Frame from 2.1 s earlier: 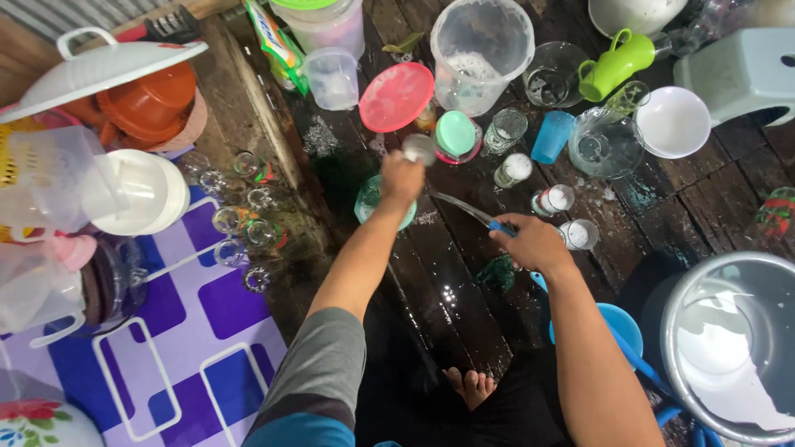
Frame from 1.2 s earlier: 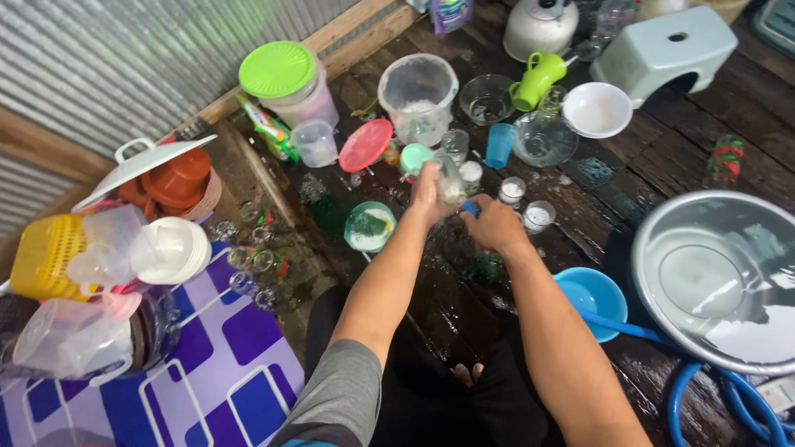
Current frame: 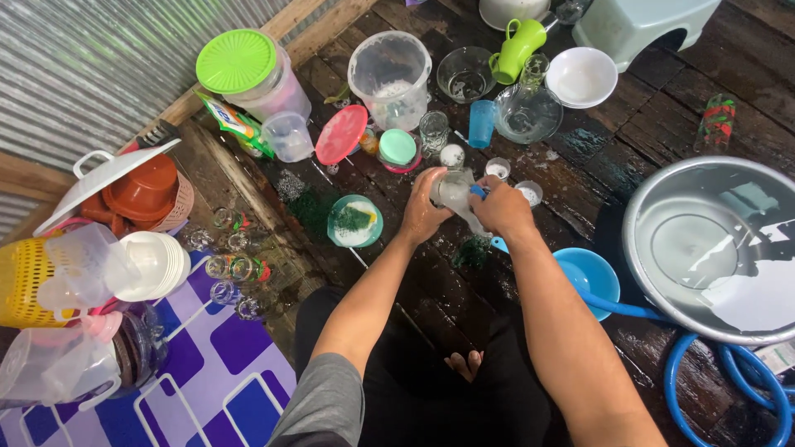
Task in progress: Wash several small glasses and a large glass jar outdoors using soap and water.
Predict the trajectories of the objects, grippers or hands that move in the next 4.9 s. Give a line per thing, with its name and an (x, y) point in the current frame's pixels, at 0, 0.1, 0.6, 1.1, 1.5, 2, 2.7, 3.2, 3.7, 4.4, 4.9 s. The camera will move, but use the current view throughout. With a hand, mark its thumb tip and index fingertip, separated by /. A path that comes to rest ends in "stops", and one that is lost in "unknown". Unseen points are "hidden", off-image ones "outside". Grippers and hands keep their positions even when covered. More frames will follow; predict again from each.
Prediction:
blue water hose: (478, 191) (470, 189) (449, 199) (446, 200) (453, 194) (448, 201) (447, 196) (450, 192) (436, 199) stops
small clear glass: (452, 190) (445, 190) (427, 185) (426, 186) (420, 189) (429, 181) (420, 190) (427, 190) (408, 193) (326, 212) (206, 179)
left hand: (452, 208)/(443, 168) (451, 211)/(440, 171) (438, 198)/(418, 169) (436, 202)/(413, 175) (438, 207)/(423, 177) (438, 194)/(416, 176) (400, 187)/(416, 189) (402, 182)/(415, 194) (411, 189)/(409, 184) (336, 223)/(318, 201) (226, 183)/(191, 173)
right hand: (469, 197)/(480, 186) (461, 196)/(471, 183) (440, 207)/(445, 195) (438, 208)/(444, 197) (446, 202)/(453, 191) (440, 208)/(445, 199) (438, 202)/(443, 196) (441, 199)/(447, 190) (427, 208)/(433, 198) stops

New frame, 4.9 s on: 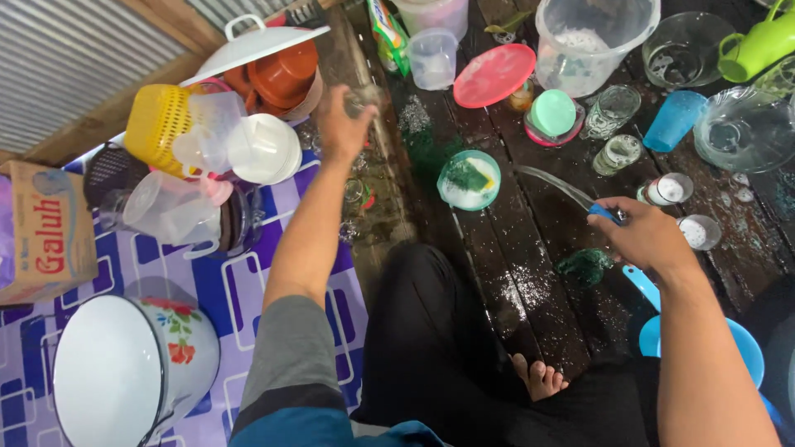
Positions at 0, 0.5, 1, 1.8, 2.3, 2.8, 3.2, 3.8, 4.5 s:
blue water hose: (604, 214) (624, 208) (635, 212) (677, 217) (653, 227) (632, 233) (612, 226) (597, 221) (587, 231)
small clear glass: (361, 102) (318, 113) hidden hidden hidden (327, 125) stops
small yellowish patterned glass: (617, 155) (617, 155) (617, 155) (631, 158) (603, 192) (596, 210) (580, 209) (575, 211) (557, 213)
left hand: (374, 111)/(347, 89) (338, 117)/(315, 101) (338, 128)/(316, 118) (617, 183)/(606, 146) (620, 169)/(607, 170) (605, 187)/(609, 205) (583, 228)/(584, 193) (576, 232)/(568, 189) (561, 198)/(569, 206)
right hand: (591, 220)/(598, 209) (612, 214)/(619, 206) (622, 218)/(630, 209) (661, 219)/(674, 213) (640, 229)/(648, 223) (619, 237)/(627, 228) (602, 230)/(609, 216) (589, 225)/(599, 212) (576, 236)/(581, 227)

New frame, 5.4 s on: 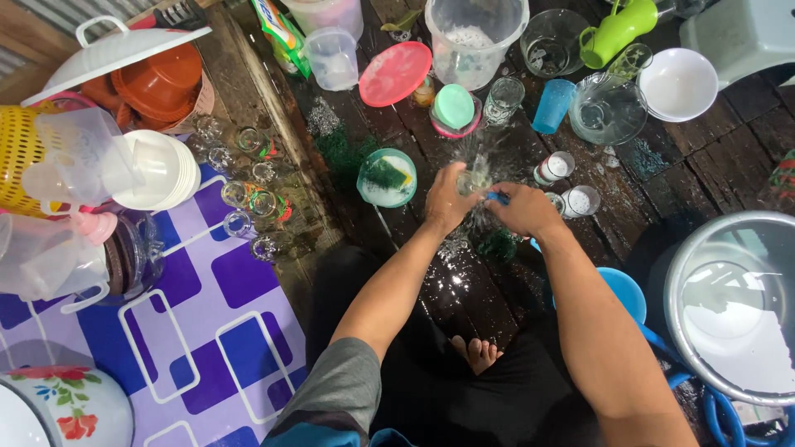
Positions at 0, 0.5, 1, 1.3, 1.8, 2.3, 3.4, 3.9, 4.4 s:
blue water hose: (496, 196) (512, 189) (500, 190) (498, 195) (509, 186) (505, 187) (528, 176) (552, 190) (587, 191)
small yellowish patterned glass: (472, 184) (472, 177) (470, 190) (477, 182) (452, 159) (408, 187) (147, 215) (195, 192) (209, 190)
left hand: (482, 194)/(462, 164) (445, 165)/(450, 175) (448, 177)/(461, 187) (452, 170)/(462, 177) (461, 161)/(437, 136) (430, 192)/(411, 162) (162, 203)/(124, 202) (213, 188)/(183, 176) (259, 178)/(225, 160)
right hand: (489, 202)/(491, 194) (502, 195)/(510, 183) (492, 196)/(495, 183) (489, 202)/(492, 192) (498, 195)/(505, 183) (496, 197)/(499, 189) (521, 188)/(521, 176) (545, 200)/(549, 185) (579, 201)/(583, 191)

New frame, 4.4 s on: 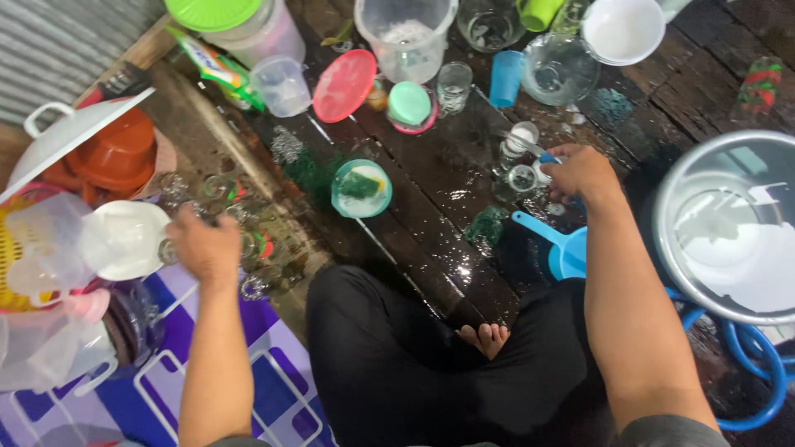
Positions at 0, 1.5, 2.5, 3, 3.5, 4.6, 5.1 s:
blue water hose: (549, 159) (548, 172) (452, 177) (446, 185) (465, 171) (454, 177) (460, 176)
small clear glass: hidden (512, 146) (420, 159) (421, 162) (432, 158) stops
left hand: (230, 220)/(193, 210) (503, 137)/(503, 141) (415, 142)/(426, 148) (407, 139)/(430, 155) (443, 175)/(422, 139) (434, 152)/(435, 150) (431, 154)/(439, 167)
right hand: (543, 170)/(546, 159) (539, 179)/(543, 167) (445, 184)/(445, 169) (441, 193)/(442, 180) (460, 179)/(466, 164) (447, 184)/(448, 170) (454, 184)/(457, 169)

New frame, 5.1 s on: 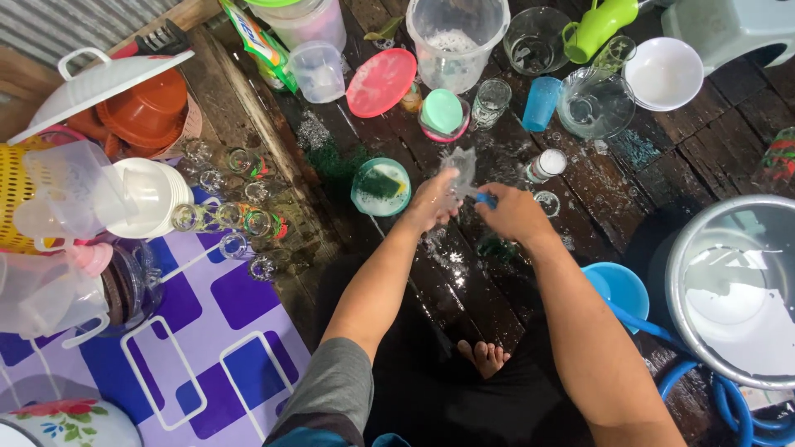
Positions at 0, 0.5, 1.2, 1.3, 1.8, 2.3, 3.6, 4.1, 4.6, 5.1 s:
blue water hose: (484, 199) (488, 196) (489, 193) (490, 191) (497, 194) (506, 196) (588, 198) (589, 207) (584, 203) (538, 199)
small clear glass: (456, 179) (466, 182) (460, 174) (461, 173) (454, 187) (428, 194) (197, 249) (197, 256) (196, 265) (196, 265)
small glass with red print: (545, 166) (545, 166) (545, 166) (545, 166) (545, 166) (545, 166) (545, 166) (545, 166) (545, 166) (515, 145)
left hand: (456, 171)/(461, 185) (469, 200)/(463, 162) (469, 192)/(444, 167) (465, 195)/(441, 165) (459, 206)/(438, 172) (436, 206)/(408, 172) (224, 251)/(178, 246) (235, 227)/(211, 213) (519, 188)/(503, 154) (524, 155)/(503, 142)
right hand: (477, 206)/(482, 191) (481, 204)/(485, 191) (482, 201)/(485, 188) (483, 200)/(487, 187) (493, 204)/(496, 191) (500, 206)/(503, 192) (578, 208)/(582, 198) (577, 216)/(581, 205) (572, 208)/(578, 198) (528, 204)/(530, 193)

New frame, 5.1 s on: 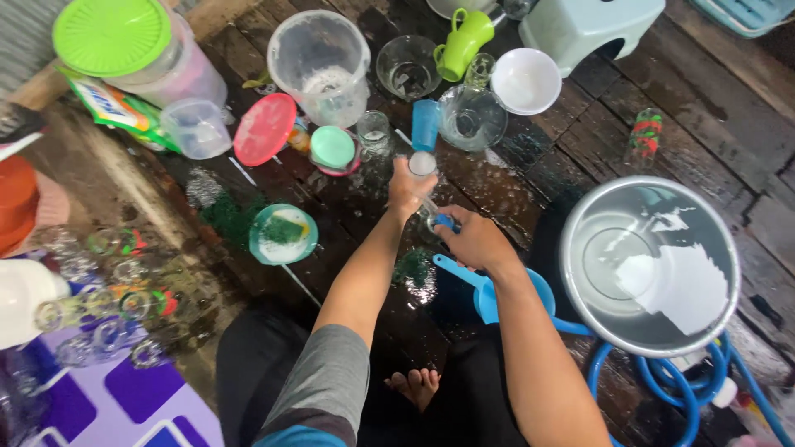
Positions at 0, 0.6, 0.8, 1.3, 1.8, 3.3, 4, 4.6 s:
blue water hose: (445, 221) (410, 215) (412, 217) (416, 213) (414, 214) (412, 217) (410, 221) (415, 215)
small glass with red print: (421, 169) (379, 200) (381, 202) (382, 193) (393, 209) (389, 199) (378, 204) (386, 204)
left hand: (435, 176)/(413, 166) (369, 162)/(386, 177) (363, 159)/(376, 170) (395, 204)/(376, 170) (401, 221)/(390, 184) (400, 211)/(384, 180) (388, 188)/(382, 180) (393, 218)/(372, 206)
right hand: (435, 228)/(438, 215) (397, 217)/(410, 208) (401, 219)/(412, 216) (406, 217)/(413, 211) (405, 212)/(411, 208) (404, 222)/(407, 215) (400, 228)/(403, 220) (412, 224)/(412, 211)

